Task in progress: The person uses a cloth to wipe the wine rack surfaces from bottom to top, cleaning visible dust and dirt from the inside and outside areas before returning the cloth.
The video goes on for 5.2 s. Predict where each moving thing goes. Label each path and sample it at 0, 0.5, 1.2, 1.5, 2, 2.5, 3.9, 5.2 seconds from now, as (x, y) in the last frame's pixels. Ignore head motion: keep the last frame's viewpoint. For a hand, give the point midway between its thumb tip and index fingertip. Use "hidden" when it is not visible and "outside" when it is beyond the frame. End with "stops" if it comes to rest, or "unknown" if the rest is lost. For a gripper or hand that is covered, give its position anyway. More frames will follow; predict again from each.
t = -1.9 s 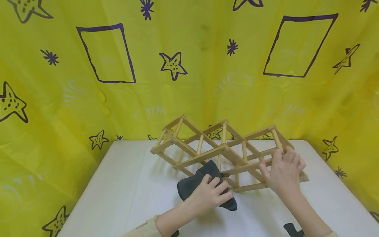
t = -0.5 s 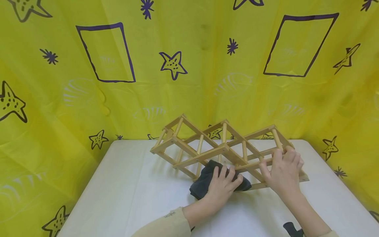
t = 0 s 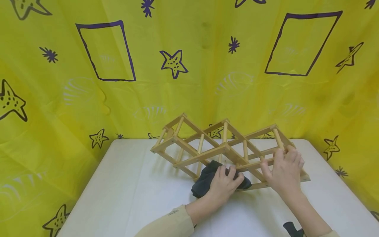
dark gray cloth: (217, 180) (215, 181) (227, 179) (215, 182) (225, 185) (217, 187) (202, 188) (167, 188)
left hand: (240, 176) (238, 178) (251, 181) (243, 186) (254, 192) (245, 195) (228, 194) (186, 187)

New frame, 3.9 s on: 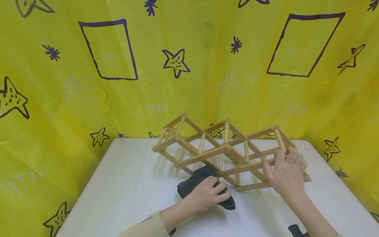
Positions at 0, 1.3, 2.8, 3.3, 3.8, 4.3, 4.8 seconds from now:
wooden folding wine rack: (229, 153) (231, 160) (223, 166) (215, 167) stops
dark gray cloth: (204, 188) (168, 187) (155, 187) (150, 185) (146, 185) (144, 186) (142, 187)
left hand: (230, 194) (187, 186) (171, 185) (166, 182) (162, 181) (160, 182) (158, 182)
right hand: (274, 159) (279, 161) (246, 181) (222, 183) (220, 172) (233, 160) (233, 165)

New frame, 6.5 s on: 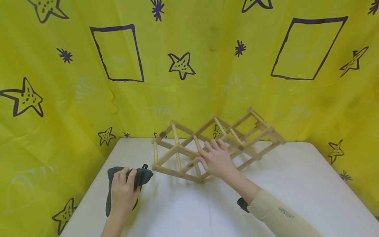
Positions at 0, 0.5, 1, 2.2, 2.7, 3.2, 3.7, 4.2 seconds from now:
wooden folding wine rack: (214, 146) (215, 145) (215, 145) (218, 150) (220, 159) stops
dark gray cloth: (125, 184) (130, 183) (129, 184) (125, 178) (128, 149) (148, 139) (153, 140) (153, 140)
left hand: (138, 178) (142, 178) (142, 179) (138, 172) (146, 148) (168, 143) (171, 133) (171, 135)
right hand: (202, 156) (197, 151) (229, 138) (259, 146) (263, 158) stops

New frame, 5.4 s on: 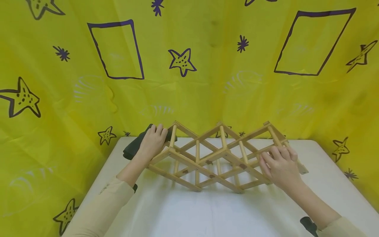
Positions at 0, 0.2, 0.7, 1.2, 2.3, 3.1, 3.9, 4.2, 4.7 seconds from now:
dark gray cloth: (148, 140) (146, 140) (142, 141) (139, 144) (122, 152) (152, 190) (173, 182) stops
left hand: (168, 137) (167, 135) (167, 134) (165, 135) (147, 144) (177, 189) (193, 178) stops

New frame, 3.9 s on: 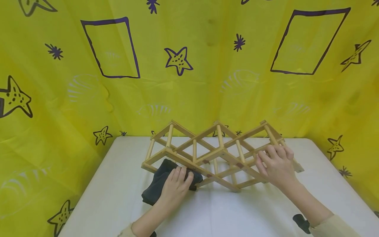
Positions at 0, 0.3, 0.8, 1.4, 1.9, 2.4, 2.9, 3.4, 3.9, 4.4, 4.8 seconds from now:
dark gray cloth: (169, 182) (169, 182) (168, 181) (163, 181) (172, 179) (168, 180) (168, 180) (173, 188) (186, 183) (194, 170) (192, 169)
left hand: (190, 177) (189, 176) (190, 175) (188, 177) (197, 180) (196, 182) (196, 183) (200, 195) (216, 195) (225, 176) (220, 170)

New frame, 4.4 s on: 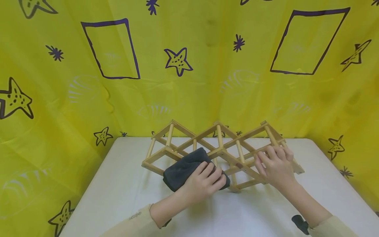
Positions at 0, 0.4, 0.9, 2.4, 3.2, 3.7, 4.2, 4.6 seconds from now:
dark gray cloth: (194, 170) (192, 169) (192, 167) (186, 160) (184, 161) (189, 159) (191, 158) (185, 160)
left hand: (224, 176) (220, 171) (217, 173) (211, 159) (210, 161) (214, 161) (216, 159) (212, 161)

